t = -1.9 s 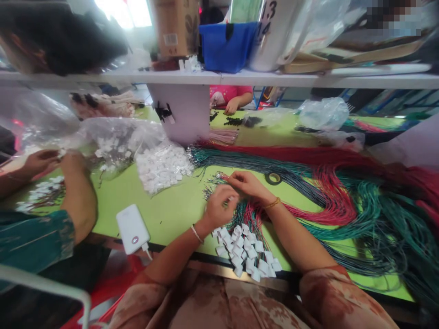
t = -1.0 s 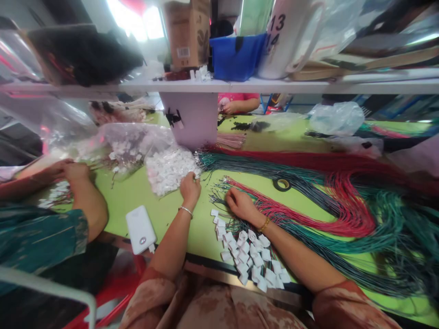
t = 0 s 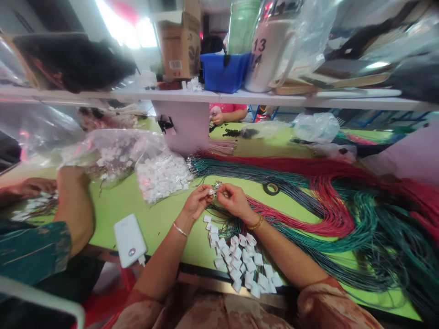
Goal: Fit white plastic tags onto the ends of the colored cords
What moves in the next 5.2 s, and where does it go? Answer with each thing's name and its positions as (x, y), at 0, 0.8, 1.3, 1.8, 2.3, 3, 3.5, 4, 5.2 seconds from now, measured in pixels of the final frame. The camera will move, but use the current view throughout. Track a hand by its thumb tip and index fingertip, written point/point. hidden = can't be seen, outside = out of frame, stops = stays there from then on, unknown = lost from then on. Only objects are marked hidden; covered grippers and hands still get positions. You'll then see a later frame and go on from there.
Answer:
right hand: (218, 195)/(220, 197) (218, 196)/(219, 200) (230, 195)/(231, 196) (227, 191)/(228, 194) (223, 196)/(223, 198) (220, 198)/(222, 200) (224, 193)/(225, 197) (240, 186)/(239, 188) (214, 181)/(215, 185)

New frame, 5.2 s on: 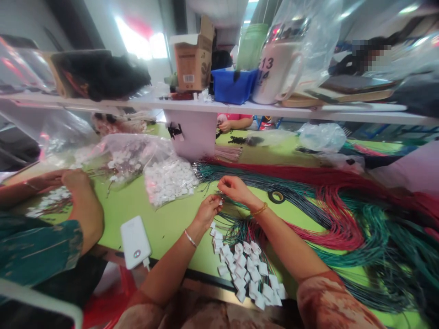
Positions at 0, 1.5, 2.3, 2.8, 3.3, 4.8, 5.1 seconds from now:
white plastic tag: (221, 200) (224, 202) (272, 261) stops
left hand: (222, 199)/(219, 201) (228, 202)/(227, 204) (193, 192)/(195, 193) (214, 194)/(213, 194) (221, 199)/(219, 199) stops
right hand: (220, 187)/(221, 190) (229, 201)/(233, 206) (224, 210)/(225, 212) (223, 206)/(223, 208) (224, 207)/(227, 210) (228, 202)/(227, 198) (228, 202)/(228, 201)

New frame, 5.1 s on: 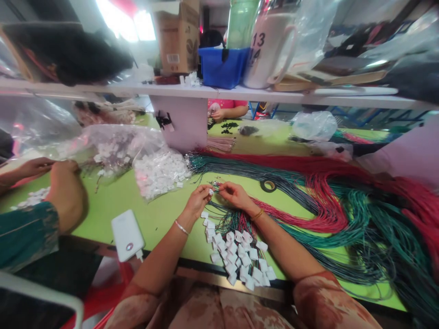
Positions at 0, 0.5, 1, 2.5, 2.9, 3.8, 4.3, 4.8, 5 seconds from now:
white plastic tag: (211, 192) (211, 191) (214, 193) (214, 194) (215, 194) (217, 198) (233, 214) (255, 238) (255, 238)
left hand: (212, 189)/(211, 189) (212, 189)/(212, 188) (217, 192)/(215, 190) (216, 192)/(216, 192) (216, 192)/(216, 192) (220, 195)/(219, 195) (257, 248)/(259, 241) (187, 188)/(190, 186) (180, 185)/(182, 182)
right hand: (220, 193)/(220, 192) (221, 196)/(222, 199) (219, 194)/(224, 199) (214, 184)/(215, 186) (222, 196)/(224, 197) (221, 200)/(223, 201) (215, 206)/(219, 203) (215, 207)/(216, 207) (215, 207)/(216, 208)

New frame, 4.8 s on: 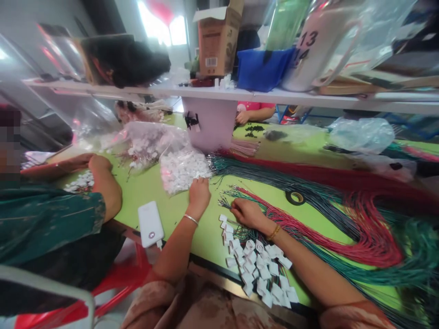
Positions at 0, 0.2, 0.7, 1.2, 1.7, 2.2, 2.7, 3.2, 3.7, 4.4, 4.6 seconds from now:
white plastic tag: hidden hidden hidden hidden hidden (216, 176) (226, 190) (232, 192) stops
left hand: (207, 186)/(210, 185) (201, 183)/(201, 180) (207, 181)/(199, 172) (217, 192)/(209, 177) (213, 192)/(215, 187) (219, 178)/(217, 174) (229, 187)/(227, 186) (233, 191)/(232, 190) (237, 192)/(233, 190) stops
right hand: (234, 210)/(234, 210) (234, 210)/(235, 211) (234, 211)/(235, 212) (235, 211)/(236, 214) (238, 207)/(239, 212) (239, 200)/(239, 200) (239, 194)/(241, 198) (240, 198)/(241, 201) (239, 198)/(240, 201) (237, 198)/(240, 201) (235, 198)/(238, 202)

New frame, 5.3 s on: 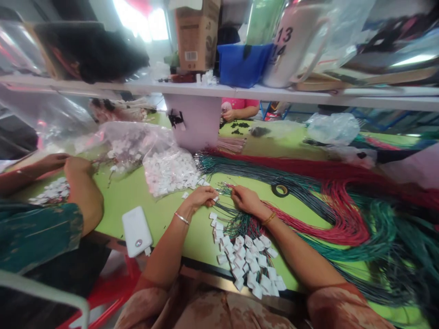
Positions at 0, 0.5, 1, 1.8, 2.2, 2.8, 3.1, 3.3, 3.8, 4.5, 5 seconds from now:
white plastic tag: (216, 197) (219, 199) (221, 200) (225, 192) (225, 192) (226, 193) (224, 192) (223, 191) (225, 191) (227, 193) (236, 202)
left hand: (218, 198)/(218, 197) (220, 199)/(221, 199) (223, 200)/(224, 199) (226, 192)/(224, 190) (227, 192)/(225, 190) (229, 191)/(224, 190) (227, 190)/(223, 189) (225, 190)/(222, 188) (225, 189)/(224, 188) (229, 191)/(227, 190) (246, 208)/(243, 208)
right hand: (234, 197)/(233, 197) (234, 194)/(234, 195) (236, 190)/(239, 194) (232, 187)/(234, 190) (234, 194)/(235, 198) (230, 196)/(233, 201) (236, 180)/(236, 182) (233, 179)/(233, 180) (233, 193)/(235, 196) (231, 193)/(234, 198) (233, 195)/(237, 200)

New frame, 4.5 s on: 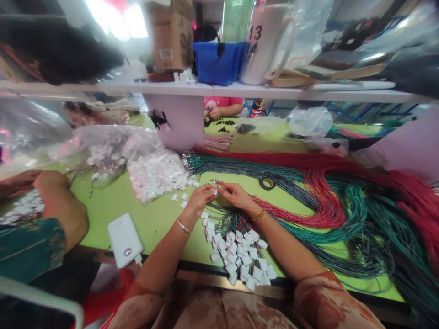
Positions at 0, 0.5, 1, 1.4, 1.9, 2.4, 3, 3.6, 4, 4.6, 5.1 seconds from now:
white plastic tag: (215, 192) (224, 200) hidden hidden hidden hidden hidden hidden hidden hidden hidden
white plastic tag: (185, 196) (185, 196) (185, 196) (189, 199) (203, 194) (207, 189) (213, 193) (208, 199) (209, 198) (214, 191) (214, 191)
left hand: (218, 190)/(215, 189) (234, 205)/(231, 206) (249, 230)/(243, 229) (184, 203)/(188, 200) (204, 189)/(203, 191) (207, 188)/(208, 186) (215, 190)/(212, 190) (213, 196)/(210, 198) (213, 195)/(210, 196) (215, 190)/(213, 189) (214, 189)/(213, 189)
right hand: (220, 192)/(223, 196) (221, 193)/(226, 198) (213, 212)/(214, 213) (217, 204)/(216, 201) (214, 194)/(216, 197) (218, 192)/(220, 197) (214, 193)/(220, 199) (224, 192)/(223, 194) (228, 187)/(228, 189) (220, 186)/(221, 188) (222, 194)/(222, 195)

